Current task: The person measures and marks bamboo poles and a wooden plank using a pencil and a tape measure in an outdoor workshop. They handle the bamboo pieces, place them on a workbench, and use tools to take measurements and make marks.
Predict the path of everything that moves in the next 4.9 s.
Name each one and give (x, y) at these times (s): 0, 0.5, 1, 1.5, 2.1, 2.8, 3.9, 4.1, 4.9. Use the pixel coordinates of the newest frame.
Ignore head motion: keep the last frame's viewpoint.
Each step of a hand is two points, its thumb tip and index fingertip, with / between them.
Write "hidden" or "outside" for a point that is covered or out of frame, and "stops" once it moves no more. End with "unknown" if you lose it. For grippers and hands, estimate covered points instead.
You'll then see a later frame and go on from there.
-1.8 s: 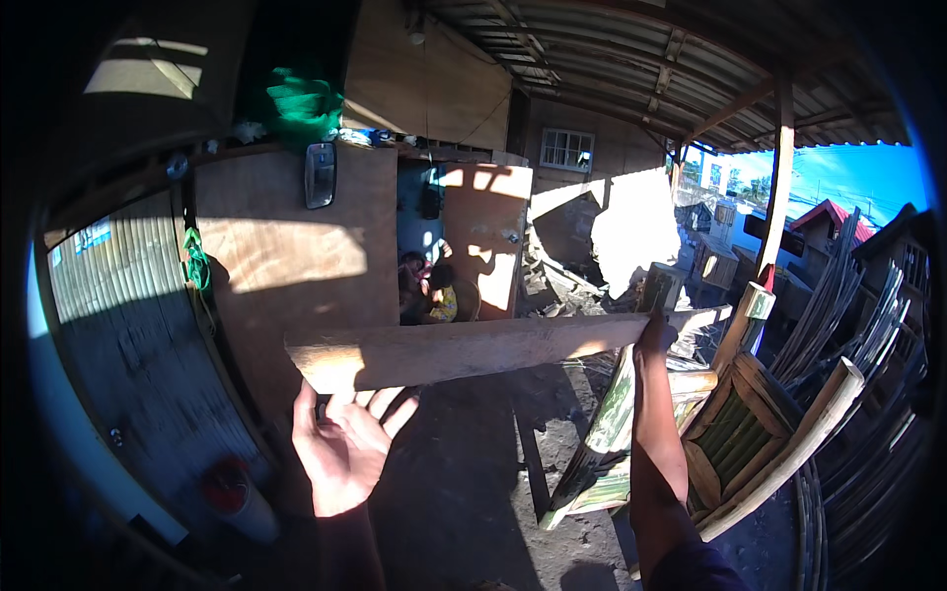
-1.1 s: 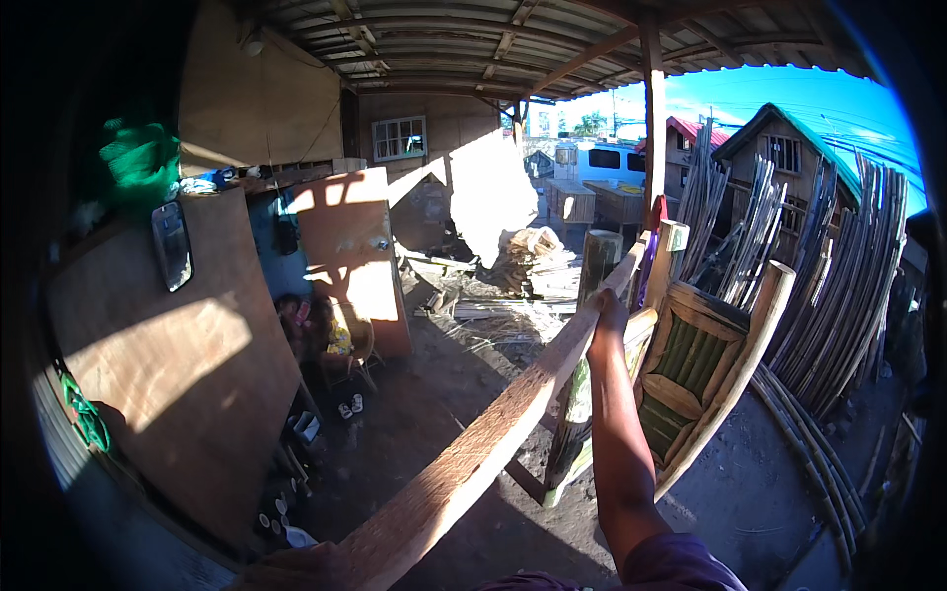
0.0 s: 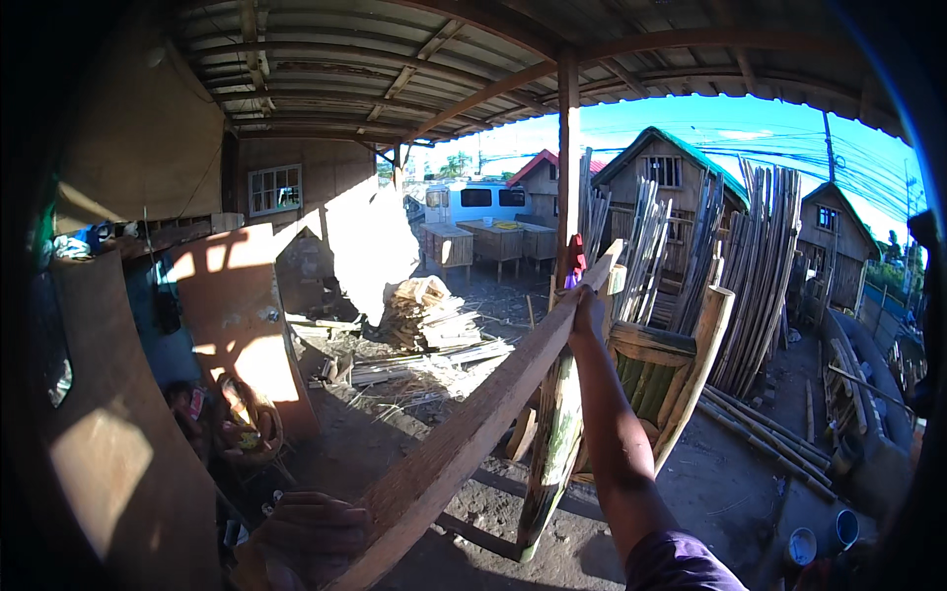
long wooden plank: (553, 328) (485, 371) (463, 350) (469, 356) (468, 358) (472, 358) (475, 360) stops
left hand: (262, 578)/(306, 550) (257, 564)/(327, 561) (254, 448)/(340, 483) (329, 424)/(395, 444) (340, 427)/(403, 449) (337, 419)/(400, 447) (351, 422)/(410, 450) (348, 422)/(407, 452) (353, 428)/(408, 454)
right hand: (579, 283)/(573, 287) (567, 319)/(578, 320) (537, 318)/(543, 316) (531, 322)/(537, 318) (531, 321)/(530, 323) (534, 322)/(534, 322) stops

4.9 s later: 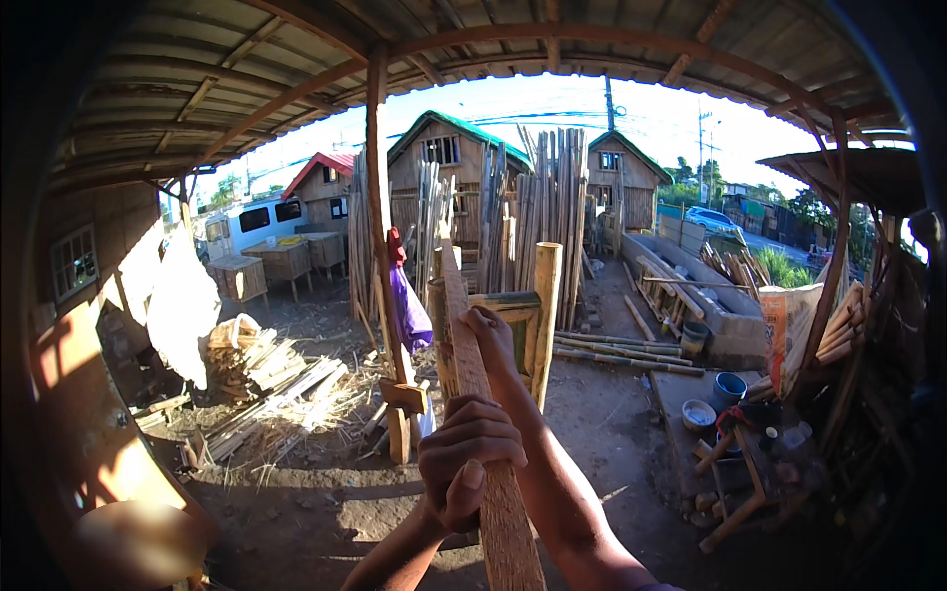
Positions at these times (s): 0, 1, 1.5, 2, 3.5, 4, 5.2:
long wooden plank: (469, 359) (469, 358) (467, 357) (467, 358) (494, 350) (544, 324) (544, 324)
yellow pencil: hidden hidden hidden hidden hidden (441, 296) (457, 270)
left hand: (485, 463)/(515, 455) (488, 459)/(515, 452) (483, 455)/(517, 450) (479, 457)/(514, 452) (438, 410)/(482, 376) (395, 342)/(400, 324) (443, 312)/(445, 285)
right hand: (465, 314)/(460, 316) (465, 312)/(460, 313) (468, 311)/(465, 318) (466, 311)/(463, 317) (495, 327)/(491, 328) (424, 294)/(429, 297) (450, 276)/(455, 279)

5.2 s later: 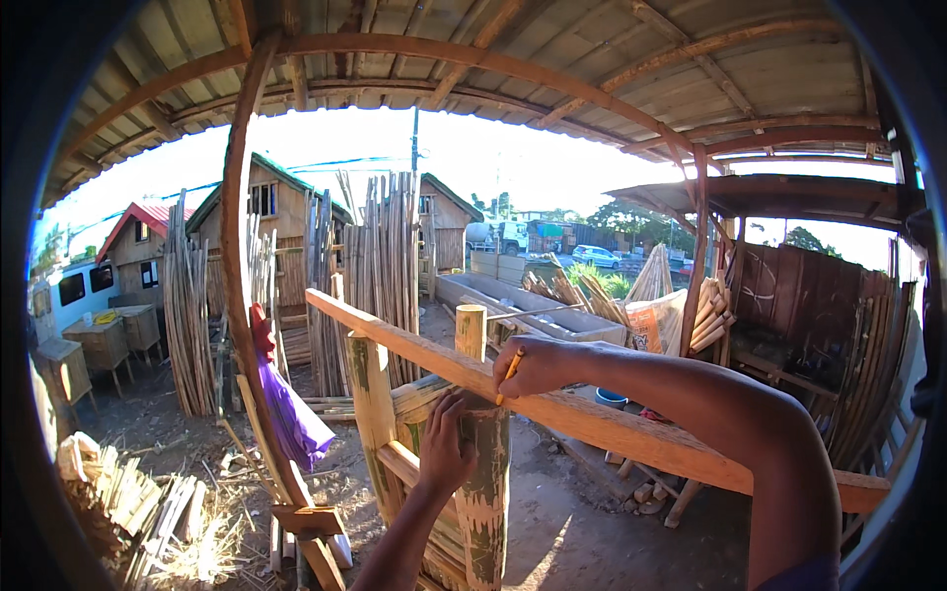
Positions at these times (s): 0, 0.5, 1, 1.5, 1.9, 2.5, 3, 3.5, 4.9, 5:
long wooden plank: (521, 399) (521, 399) (521, 399) (521, 399) (521, 399) (521, 399) (455, 378) (455, 380) (496, 401) (500, 400)
yellow pencil: (509, 375) (502, 373) (465, 359) (455, 359) (455, 355) (386, 323) (376, 317) (368, 313) (490, 344) (503, 352)
left hand: (462, 438)/(464, 399) (461, 443)/(461, 402) (460, 446)/(459, 402) (457, 447)/(458, 401) (457, 449)/(457, 402) (417, 400)/(416, 370) (414, 363)/(406, 336) (415, 363)/(407, 337) (414, 356)/(424, 338) (416, 354)/(428, 338)
right hand: (502, 387)/(503, 390) (500, 387)/(501, 392) (466, 369)/(471, 377) (449, 365)/(459, 372) (449, 364)/(457, 369) (379, 334)/(383, 338) (364, 321)/(371, 325) (364, 318)/(371, 326) (462, 340)/(482, 348) (478, 350)/(498, 358)

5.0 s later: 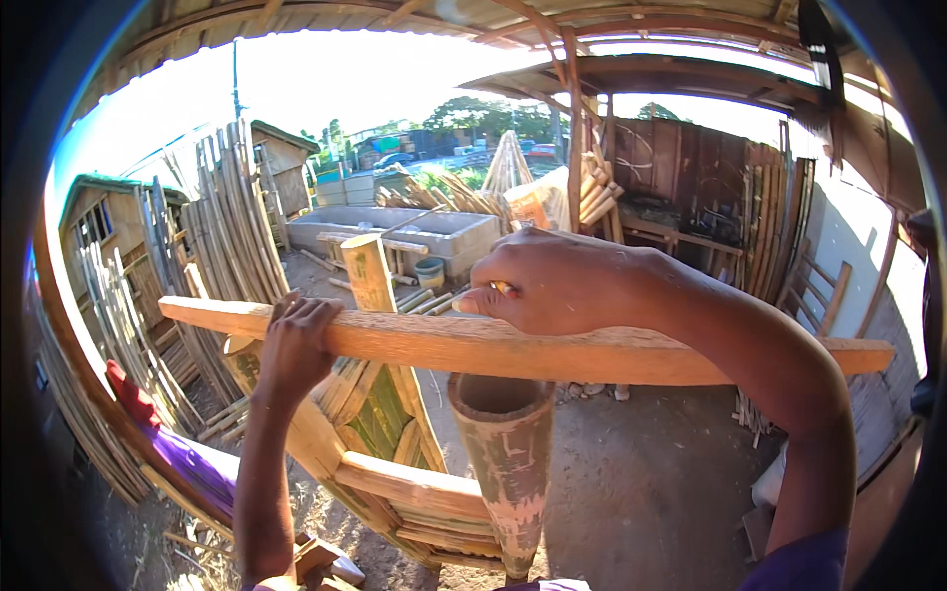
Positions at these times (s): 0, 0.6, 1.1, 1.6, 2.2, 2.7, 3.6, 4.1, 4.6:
long wooden plank: (459, 344) (598, 289) (630, 301) (656, 296) (654, 300) (635, 304) (626, 277) stops
yellow pencil: (499, 287) (684, 328) (700, 325) (708, 324) (699, 307) (689, 309) (672, 321) (641, 369) (576, 369)
left hand: (333, 332)/(342, 301) (563, 273)/(576, 261) (661, 322)/(663, 319) (681, 324)/(681, 323) (670, 330)/(669, 332) (660, 346)/(660, 346) (665, 338)/(658, 334) (638, 409)/(629, 399) (528, 431)/(516, 396)
right hand: (461, 298)/(486, 297) (674, 328)/(671, 328) (698, 355)/(701, 348) (703, 325)/(705, 321) (696, 307)/(695, 306) (686, 308)/(684, 309) (674, 328)/(668, 332) (639, 394)/(630, 388) (543, 400)/(541, 386)

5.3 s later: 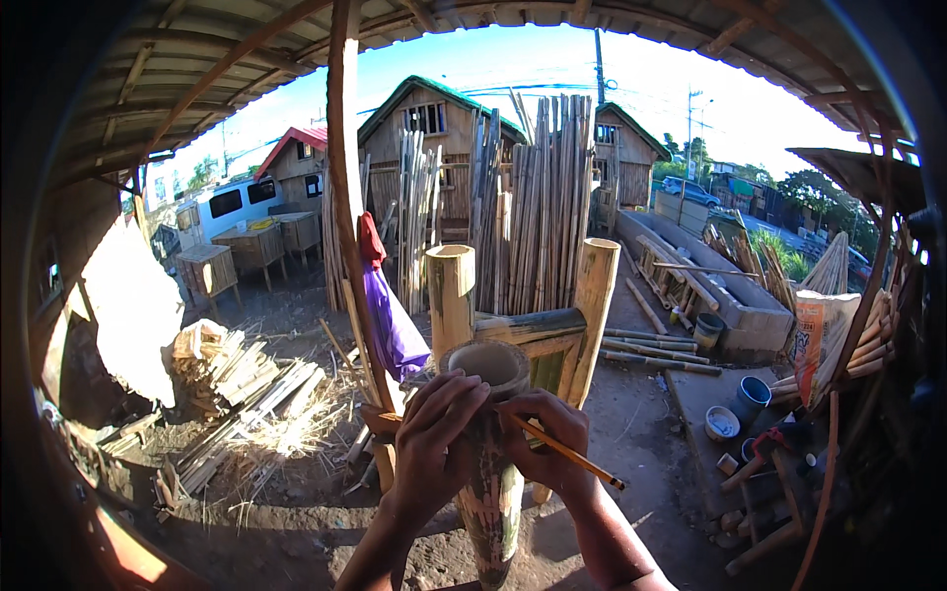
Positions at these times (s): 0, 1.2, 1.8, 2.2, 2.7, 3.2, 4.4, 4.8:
yellow pencil: (564, 449) (603, 462) (485, 285) (487, 290) (481, 293) (480, 300) (472, 334) (471, 327)
left hand: (455, 425)/(480, 388) (439, 412)/(464, 377) (426, 273)/(435, 251) (427, 279)/(430, 250) stops
right hand: (505, 421)/(506, 406) (550, 438)/(549, 434) (459, 275)/(458, 271) (459, 273)/(459, 270) (454, 275)/(454, 268) (454, 279)/(455, 272) (453, 318)/(453, 313) (452, 310)/(453, 305)

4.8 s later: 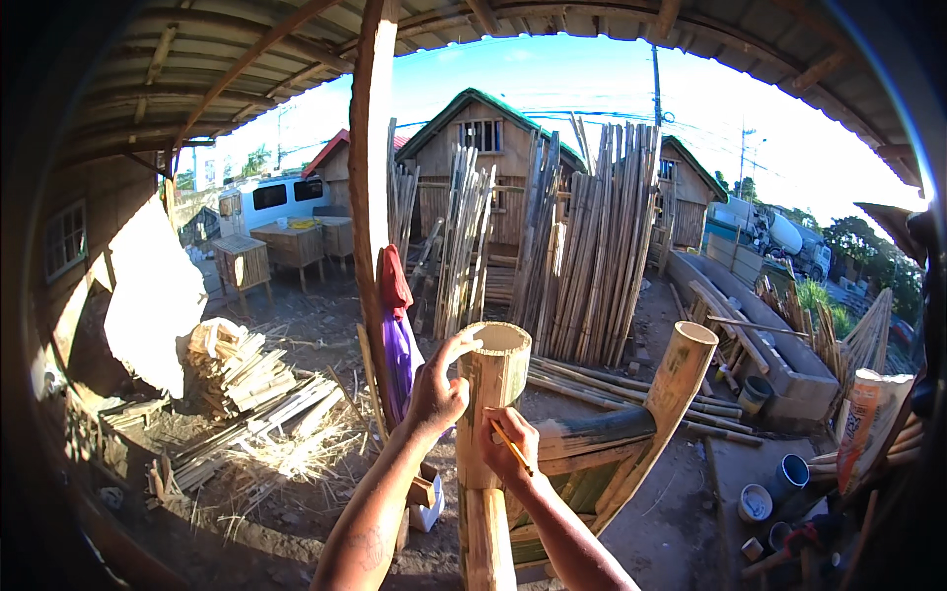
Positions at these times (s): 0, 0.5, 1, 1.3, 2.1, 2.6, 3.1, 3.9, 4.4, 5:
yellow pencil: (511, 446) (586, 446) (654, 570) (715, 580) (740, 394) (712, 343) (698, 340) (685, 344) (681, 365) (679, 374)
left hand: (453, 378)/(467, 333) (459, 388)/(467, 336) outside/(429, 522) outside (705, 388)/(706, 367) (680, 359)/(652, 352) (680, 361)/(653, 356) (685, 360)/(653, 353) (680, 363)/(647, 357) (678, 365)/(643, 360)
right hand: (487, 418)/(490, 413) (541, 408)/(541, 402) (602, 568)/(588, 560) (674, 585)/(662, 580) (720, 383)/(718, 379) (702, 349)/(700, 343) (697, 345)/(696, 341) (686, 349)/(690, 343) (683, 375)/(683, 368) (680, 383)/(679, 376)

